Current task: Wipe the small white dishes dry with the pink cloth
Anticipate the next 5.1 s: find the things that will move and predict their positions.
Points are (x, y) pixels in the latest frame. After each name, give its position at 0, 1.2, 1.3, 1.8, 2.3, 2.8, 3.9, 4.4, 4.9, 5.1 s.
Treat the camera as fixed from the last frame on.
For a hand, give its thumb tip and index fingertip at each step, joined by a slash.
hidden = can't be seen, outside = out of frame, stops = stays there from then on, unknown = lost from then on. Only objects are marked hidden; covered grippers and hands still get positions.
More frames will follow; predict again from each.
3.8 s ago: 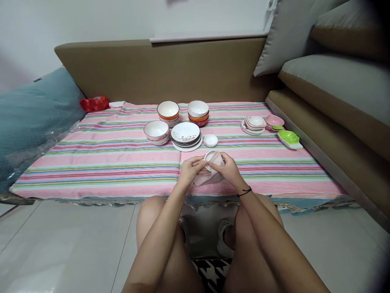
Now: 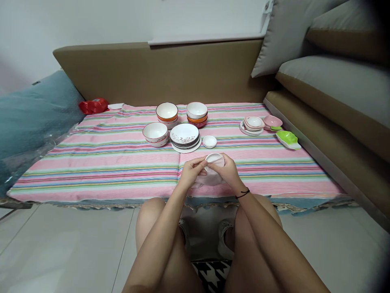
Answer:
small white dish: (214, 161) (217, 164) (217, 164) (218, 165) (213, 163) (210, 160) (208, 153) (221, 154) (200, 150) (199, 152)
pink cloth: (211, 175) (213, 174) (213, 174) (213, 174) (211, 173) (210, 171) (212, 170) (249, 154) (236, 162) (229, 166)
left hand: (209, 162)/(210, 157) (213, 166)/(212, 160) (213, 166)/(212, 160) (214, 167)/(214, 162) (210, 161)/(211, 160) (206, 160)/(204, 155) (204, 153)/(202, 152) (217, 154)/(217, 153) (195, 150)/(196, 148) (194, 151)/(193, 151)
right hand: (208, 163)/(213, 159) (212, 158)/(213, 158) (211, 160)/(213, 159) (212, 159)/(214, 161) (216, 155)/(218, 162) (211, 159)/(212, 155) (221, 148)/(212, 147) (282, 145)/(276, 137) unknown

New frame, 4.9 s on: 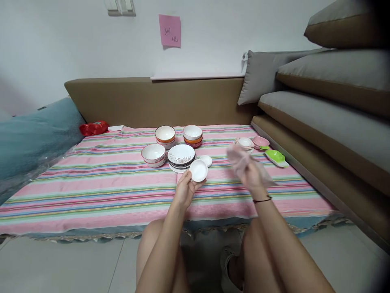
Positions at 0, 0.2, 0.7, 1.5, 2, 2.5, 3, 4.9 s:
small white dish: (198, 171) (198, 173) (223, 174) (246, 139) stops
pink cloth: (233, 181) (227, 186) (227, 186) (227, 186) (227, 186) (227, 186) (224, 184) (233, 186)
left hand: (194, 171)/(194, 169) (193, 173)/(192, 171) (211, 177)/(206, 175) unknown

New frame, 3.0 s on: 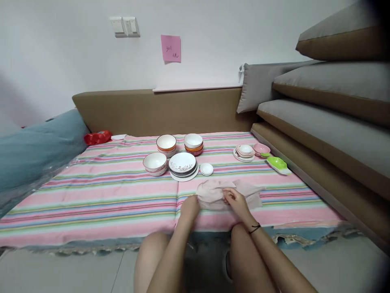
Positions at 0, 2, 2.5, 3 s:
pink cloth: (227, 194) (236, 196) (231, 195) (238, 197)
left hand: (196, 201)/(199, 201) (225, 196)/(226, 200) (206, 185)/(206, 191) (222, 190)/(226, 189)

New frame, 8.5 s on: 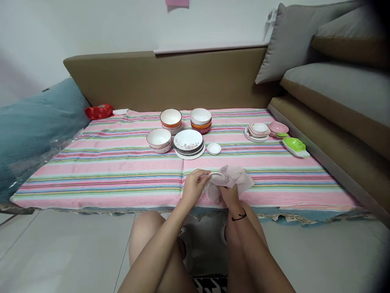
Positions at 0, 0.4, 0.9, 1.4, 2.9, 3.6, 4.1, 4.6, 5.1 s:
left hand: (211, 176)/(213, 174) (213, 176)/(214, 173) (212, 175)/(215, 173) (212, 175)/(214, 173) (211, 167)/(213, 172) (214, 172)/(214, 177) (219, 176)/(216, 174) (220, 181)/(217, 175) (221, 180)/(218, 175)
right hand: (217, 181)/(217, 178) (217, 181)/(216, 179) (217, 180)/(217, 178) (218, 181)/(217, 179) (217, 178)/(216, 178) (215, 179)/(214, 180) (218, 177)/(219, 173) (216, 179)/(218, 175) (222, 175)/(221, 176)

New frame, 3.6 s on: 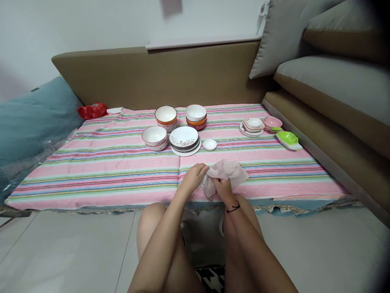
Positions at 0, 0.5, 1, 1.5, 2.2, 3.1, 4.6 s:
left hand: (209, 167)/(209, 172) (213, 171)/(210, 169) (215, 175)/(212, 171) (215, 175)/(213, 170) (214, 172)/(214, 172) (218, 184)/(216, 172) (207, 173)/(210, 178)
right hand: (211, 175)/(210, 176) (213, 172)/(214, 169) (211, 174)/(213, 170) (217, 170)/(217, 171) (214, 171)/(216, 164) (220, 170)/(222, 166) unknown

